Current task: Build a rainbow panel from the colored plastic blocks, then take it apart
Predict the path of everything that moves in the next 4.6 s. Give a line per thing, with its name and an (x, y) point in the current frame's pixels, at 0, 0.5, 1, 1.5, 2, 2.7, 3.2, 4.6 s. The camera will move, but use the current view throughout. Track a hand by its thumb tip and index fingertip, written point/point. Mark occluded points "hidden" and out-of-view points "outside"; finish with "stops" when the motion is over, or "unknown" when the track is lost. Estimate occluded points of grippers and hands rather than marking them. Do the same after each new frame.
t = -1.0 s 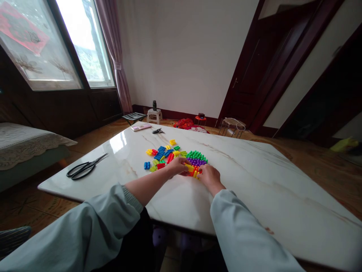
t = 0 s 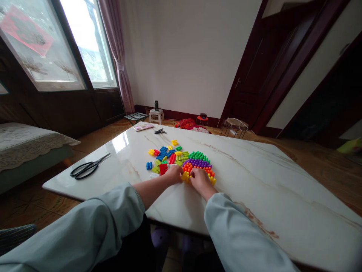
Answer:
yellow block: (213, 181) (213, 181) (213, 181) hidden hidden (212, 181) (204, 179) (197, 176)
left hand: (181, 181)/(182, 178) (180, 179)/(182, 177) (185, 180)/(185, 174) (186, 178)/(186, 173) (185, 178)/(186, 174) (182, 177)/(184, 172) (182, 177)/(184, 172) (191, 181)/(187, 174)
right hand: (193, 177)/(190, 176) (194, 177)/(191, 176) (209, 172)/(208, 170) (208, 177)/(205, 173) (198, 177)/(195, 175) (217, 182)/(215, 175) (205, 181)/(204, 178) (196, 180)/(198, 177)

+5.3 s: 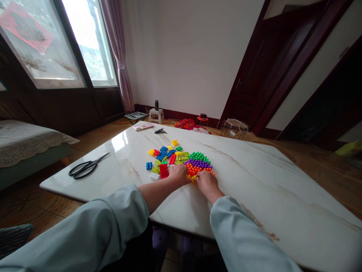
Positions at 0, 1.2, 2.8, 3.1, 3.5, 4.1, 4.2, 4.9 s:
yellow block: (175, 142) (175, 142) (175, 142) (175, 142) (177, 142) (173, 140) (171, 140) (197, 190)
left hand: (192, 181)/(186, 175) (184, 180)/(185, 176) (171, 161)/(174, 160) (166, 148)/(173, 140) (169, 149)/(178, 145) (170, 143)/(175, 141) (169, 144)/(173, 141) (194, 196)/(199, 185)
right hand: (196, 179)/(197, 179) (201, 182)/(200, 178) (203, 179)/(203, 174) (198, 182)/(196, 178) (201, 187)/(197, 183) (200, 182)/(198, 181) (200, 180)/(198, 176) (197, 185)/(199, 183)

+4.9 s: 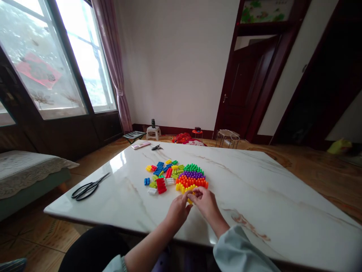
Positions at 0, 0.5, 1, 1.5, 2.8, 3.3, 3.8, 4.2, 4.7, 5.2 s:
yellow block: (190, 199) (197, 206) (195, 208) (201, 187) (198, 188) stops
yellow block: (169, 162) (169, 162) (169, 162) (169, 162) (169, 162) (170, 161) (170, 163) (175, 166) (182, 197) (192, 200)
left hand: (188, 205)/(192, 194) (192, 214)/(203, 206) (186, 211)/(196, 204) (186, 201)/(178, 182) (168, 165)/(170, 160) (168, 163)/(171, 160) (168, 161)/(171, 162) (175, 166)/(174, 165) (181, 201)/(181, 199) (185, 203)/(186, 202)
right hand: (188, 193)/(192, 192) (195, 208)/(197, 203) (199, 205)/(200, 204) (204, 188)/(205, 186) (187, 204)/(190, 213) unknown

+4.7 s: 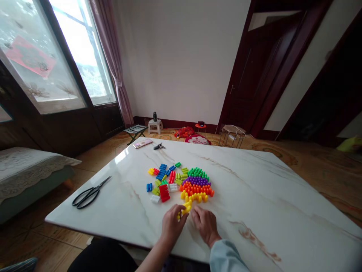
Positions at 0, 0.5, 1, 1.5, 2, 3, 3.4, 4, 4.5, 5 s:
yellow block: (186, 208) (197, 211) (203, 208) (211, 197) (209, 201) (205, 209) (206, 211) (200, 202) hidden hidden
left hand: (185, 213)/(185, 210) (190, 215)/(190, 213) (190, 208)/(189, 206) (191, 209)/(190, 206) (181, 202)/(187, 200) (180, 201)/(184, 196) (180, 200)/(183, 196) (179, 200)/(183, 196) (181, 200)/(184, 198) (152, 177)/(158, 167)
right hand: (192, 211)/(192, 218) (199, 211)/(198, 210) (207, 211)/(208, 207) (214, 197)/(214, 195) (206, 203)/(206, 200) (205, 210)/(204, 206) (203, 210)/(204, 210) (199, 207)/(197, 206) (197, 212)/(197, 219) (194, 212)/(195, 218)

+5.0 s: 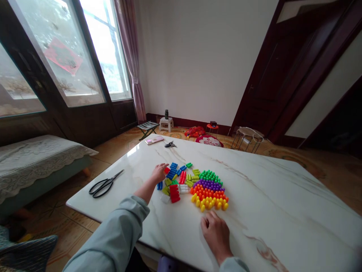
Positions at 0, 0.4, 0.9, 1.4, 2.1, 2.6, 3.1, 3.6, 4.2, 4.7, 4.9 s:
yellow block: (161, 168) (161, 166) (190, 216) (179, 203) (184, 205) (194, 215) (217, 217) (220, 208) stops
small red block: (167, 170) (163, 163) (197, 217) (198, 221) hidden hidden hidden hidden hidden hidden hidden
left hand: (162, 174)/(168, 165) (165, 169)/(167, 165) (199, 220)/(199, 207) (183, 201)/(185, 197) (186, 210)/(190, 199) (189, 219)/(194, 214) (193, 220)/(196, 217) (192, 218)/(195, 217) (192, 217)/(195, 216) (190, 213)/(194, 207) (191, 215)/(195, 208)
right hand: (205, 217)/(205, 223) (204, 216)/(204, 221) (198, 223)/(195, 207) (199, 221)/(196, 217) (188, 203)/(185, 196) (198, 219)/(195, 212) (219, 220)/(218, 217) (222, 213)/(222, 209) (220, 210)/(223, 208) (228, 215)/(232, 206) (227, 216)/(230, 205)

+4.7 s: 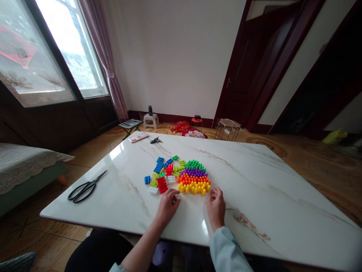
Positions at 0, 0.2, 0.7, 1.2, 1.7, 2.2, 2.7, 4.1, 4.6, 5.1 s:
left hand: (178, 199)/(181, 194) (179, 201)/(182, 195) (182, 204)/(188, 198) (183, 204)/(189, 197) (175, 196)/(180, 192) (162, 189)/(161, 177) (164, 187)/(164, 178) (180, 197)/(176, 182) (188, 193)/(179, 174) (190, 190)/(181, 173)
right hand: (211, 195)/(214, 187) (210, 196)/(213, 187) (207, 198)/(201, 195) (199, 202)/(191, 196) (193, 206)/(186, 199) (194, 206)/(187, 201) (194, 206)/(187, 201) (194, 202)/(192, 200) (198, 191)/(212, 179) (197, 189)/(209, 176)

